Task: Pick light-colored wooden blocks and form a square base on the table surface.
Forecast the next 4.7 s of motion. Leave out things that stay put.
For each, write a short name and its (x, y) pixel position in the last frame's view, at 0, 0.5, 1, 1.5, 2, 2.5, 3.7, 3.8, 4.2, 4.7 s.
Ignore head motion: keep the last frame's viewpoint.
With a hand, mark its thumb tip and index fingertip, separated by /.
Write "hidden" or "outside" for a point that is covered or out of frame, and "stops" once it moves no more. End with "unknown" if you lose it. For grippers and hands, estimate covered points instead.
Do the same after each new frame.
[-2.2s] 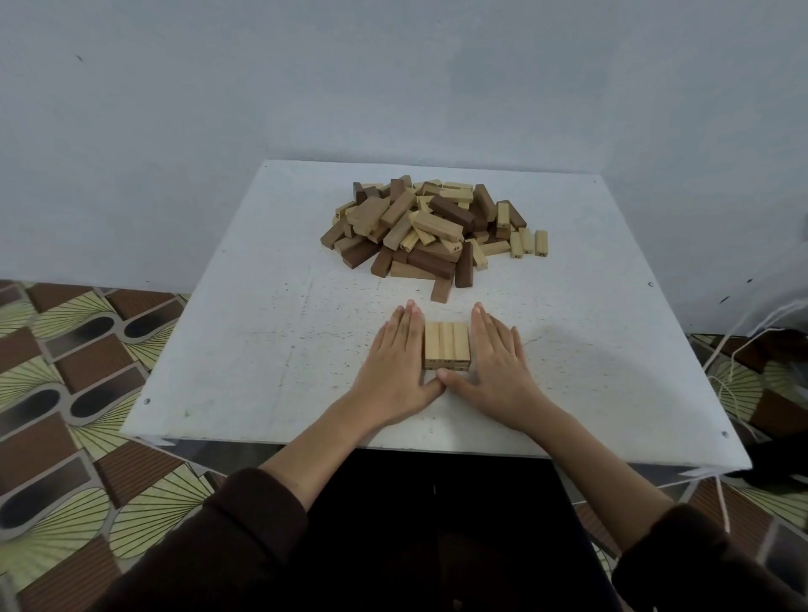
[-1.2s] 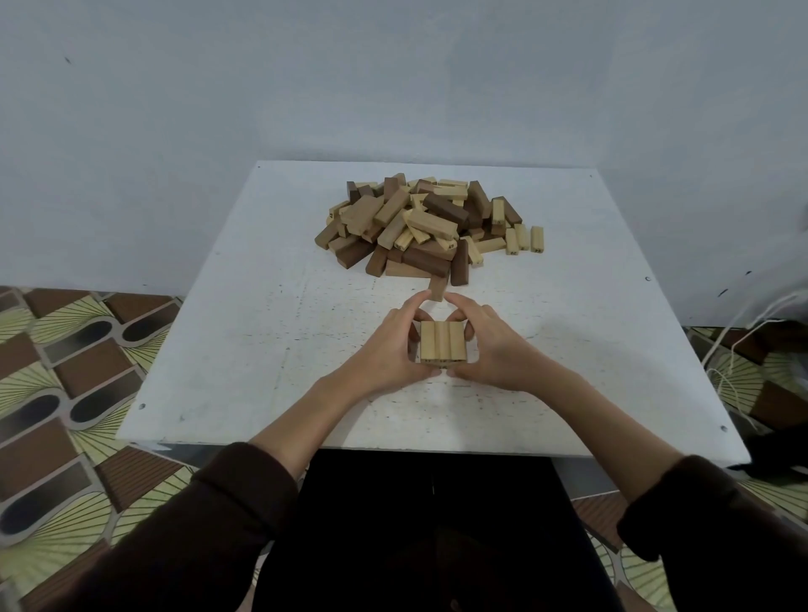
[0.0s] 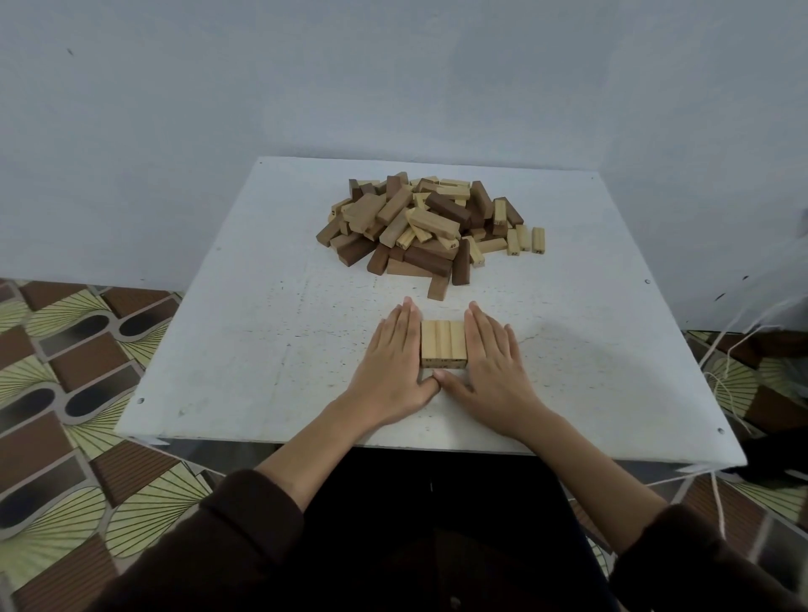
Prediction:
set of three light wooden blocks: (525, 238) (525, 238) (525, 238) (537, 240) (533, 238) (513, 210) (346, 310) (347, 309) (352, 306) (356, 304)
left hand: (443, 368)/(413, 298) (381, 299)/(392, 272) (423, 256)/(418, 249) (458, 237)/(454, 244) (455, 241)/(455, 247) (472, 226)/(471, 224) (340, 306)/(321, 288) (335, 302)/(324, 283) (345, 296)/(326, 273) (360, 317)/(336, 267)
right hand: (432, 370)/(468, 306) (490, 264)/(497, 255) (490, 250)/(488, 243) (560, 240)/(543, 237) (530, 235)/(561, 241) (505, 214)/(525, 210) (364, 300)/(349, 291) (364, 297)/(351, 293) (375, 291)/(369, 294) (380, 300)/(366, 285)

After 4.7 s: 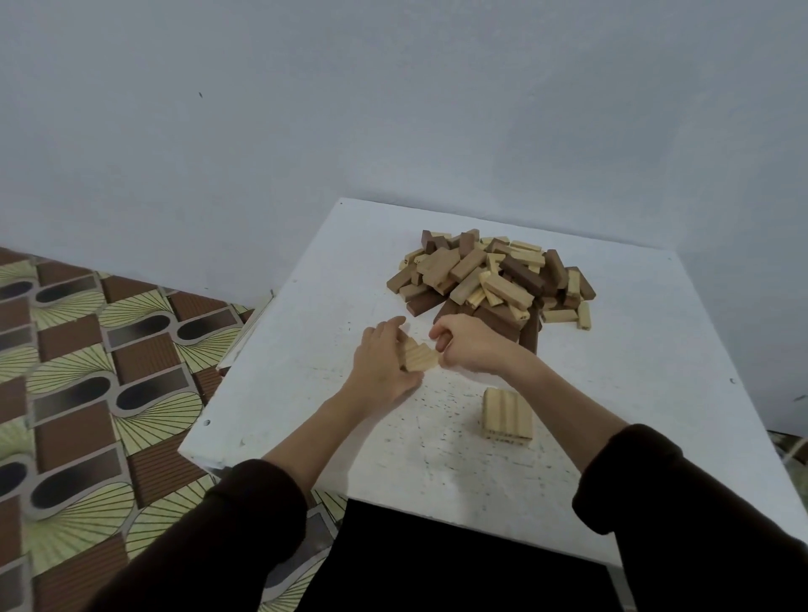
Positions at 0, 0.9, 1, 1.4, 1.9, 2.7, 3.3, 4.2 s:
set of three light wooden blocks: (418, 356) (411, 356) (412, 356) (412, 356) (412, 357) (423, 353) (510, 397) (508, 408)
left hand: (421, 371)/(404, 317) (408, 375)/(397, 321) (406, 376)/(397, 321) (406, 379)/(397, 323) (406, 381)/(394, 321) (422, 376)/(408, 318) (502, 421)/(497, 347) (503, 436)/(499, 356)
right hand: (445, 358)/(432, 339) (423, 375)/(422, 330) (424, 376)/(422, 334) (425, 378)/(423, 339) (423, 382)/(422, 335) (435, 372)/(429, 336) (514, 424)/(518, 381) (511, 442)/(517, 382)

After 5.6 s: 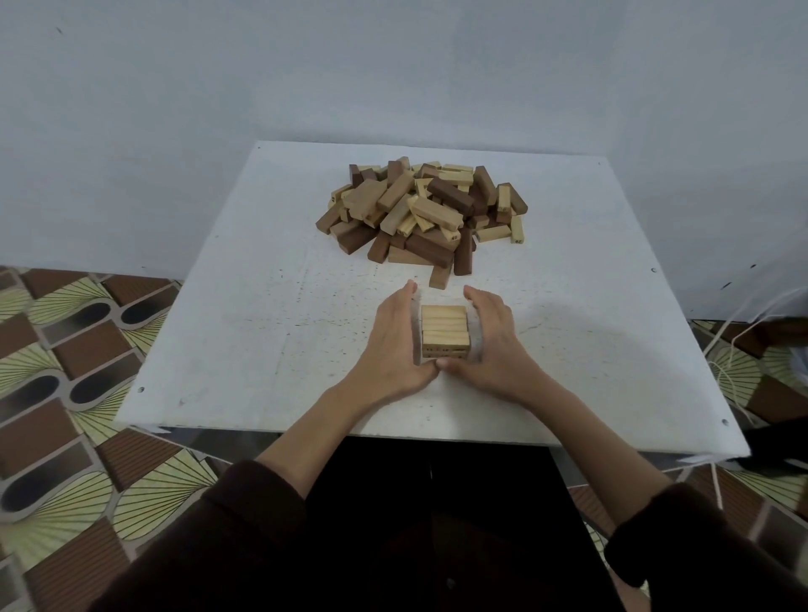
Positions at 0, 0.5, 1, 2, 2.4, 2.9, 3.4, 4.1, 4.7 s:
left hand: (453, 357)/(412, 280) (443, 358)/(414, 286) (445, 356)/(415, 286) (457, 352)/(437, 267) (453, 350)/(432, 267) (452, 364)/(416, 279) (445, 363)/(417, 280) (445, 355)/(415, 288) (447, 358)/(416, 286)
right hand: (431, 362)/(465, 286) (435, 354)/(466, 291) (434, 354)/(469, 293) (442, 357)/(445, 287) (437, 352)/(445, 288) (438, 359)/(474, 284) (434, 355)/(470, 291) stops

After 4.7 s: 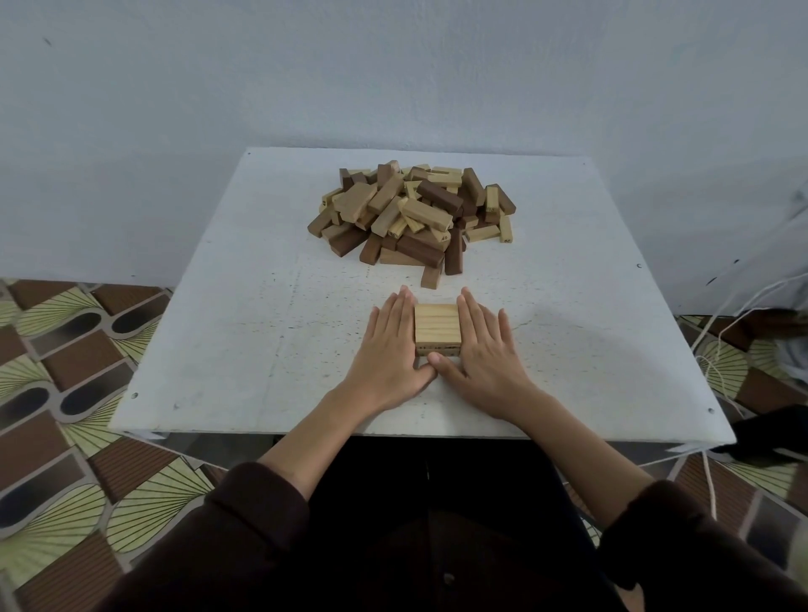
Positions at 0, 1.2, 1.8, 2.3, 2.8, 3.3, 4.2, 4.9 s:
set of three light wooden blocks: hidden hidden hidden hidden (375, 178) (358, 220) (326, 292) (326, 293)
left hand: (440, 356)/(408, 286) (402, 215)/(412, 195) (400, 209)/(411, 203) (401, 174)/(396, 178) (364, 179)/(367, 181) (346, 216)/(353, 217) (318, 299)/(316, 291) (319, 327)/(314, 264)
right hand: (431, 353)/(462, 293) (461, 196)/(467, 184) (472, 210)/(473, 194) (435, 214)/(442, 203) (412, 197)/(429, 194) (413, 193)/(420, 198) (341, 261)/(348, 256) (341, 286)/(333, 257)

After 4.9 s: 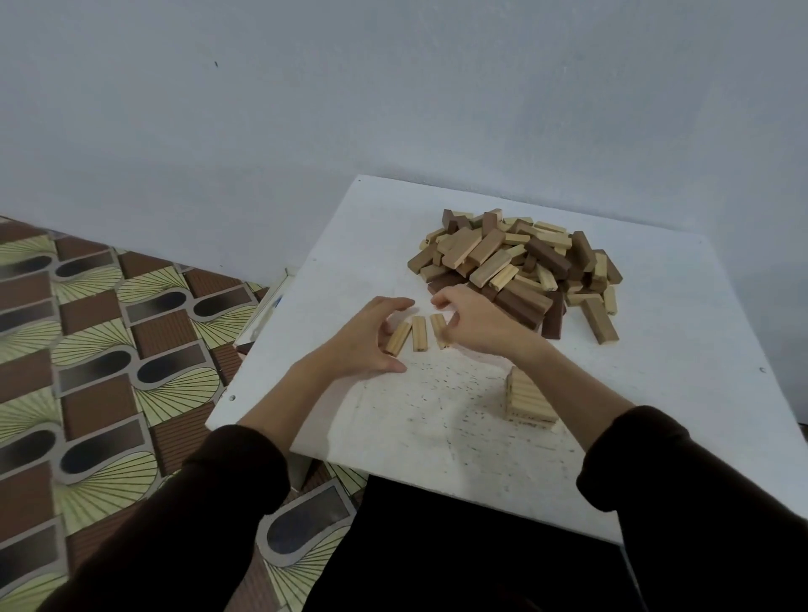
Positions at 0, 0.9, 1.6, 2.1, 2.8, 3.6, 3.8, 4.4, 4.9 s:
set of three light wooden blocks: (419, 333) (417, 336) (511, 339) (537, 385) stops
left hand: (408, 366)/(413, 302) (417, 360)/(417, 300) (509, 362)/(513, 285) (531, 411)/(539, 329) (529, 414)/(535, 330) (544, 415)/(538, 326) (542, 414)/(537, 327) (526, 434)/(510, 343) (529, 431)/(511, 344)
right hand: (436, 329)/(431, 298) (418, 358)/(415, 292) (507, 364)/(513, 287) (529, 408)/(534, 335) (539, 417)/(542, 342) (522, 414)/(531, 339) (523, 413)/(531, 339) (513, 424)/(566, 355) (525, 426)/(564, 357)

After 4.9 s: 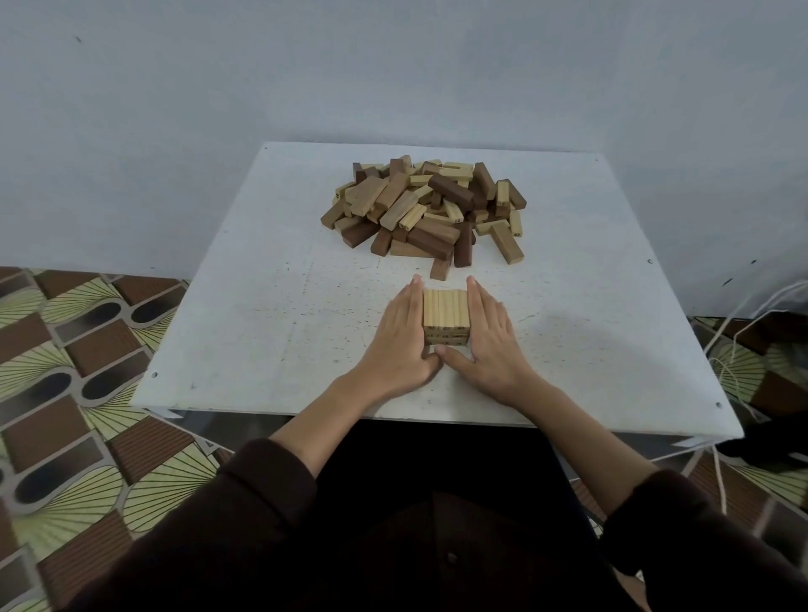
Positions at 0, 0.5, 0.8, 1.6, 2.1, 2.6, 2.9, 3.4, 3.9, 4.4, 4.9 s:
left hand: (446, 349)/(418, 274) (449, 345)/(417, 256) (454, 342)/(430, 251) (453, 345)/(430, 256) (455, 340)/(433, 253) (455, 342)/(433, 253) (446, 347)/(421, 269) (447, 353)/(420, 271) (446, 353)/(419, 273) (398, 258)/(402, 238) (409, 222)/(402, 215)
right hand: (434, 341)/(469, 277) (451, 338)/(472, 257) (445, 340)/(452, 259) (446, 345)/(452, 261) (437, 341)/(444, 262) (439, 343)/(442, 265) (433, 342)/(472, 267) (431, 340)/(465, 274) (432, 339)/(465, 275) (470, 241)/(467, 231) (447, 208)/(466, 219)

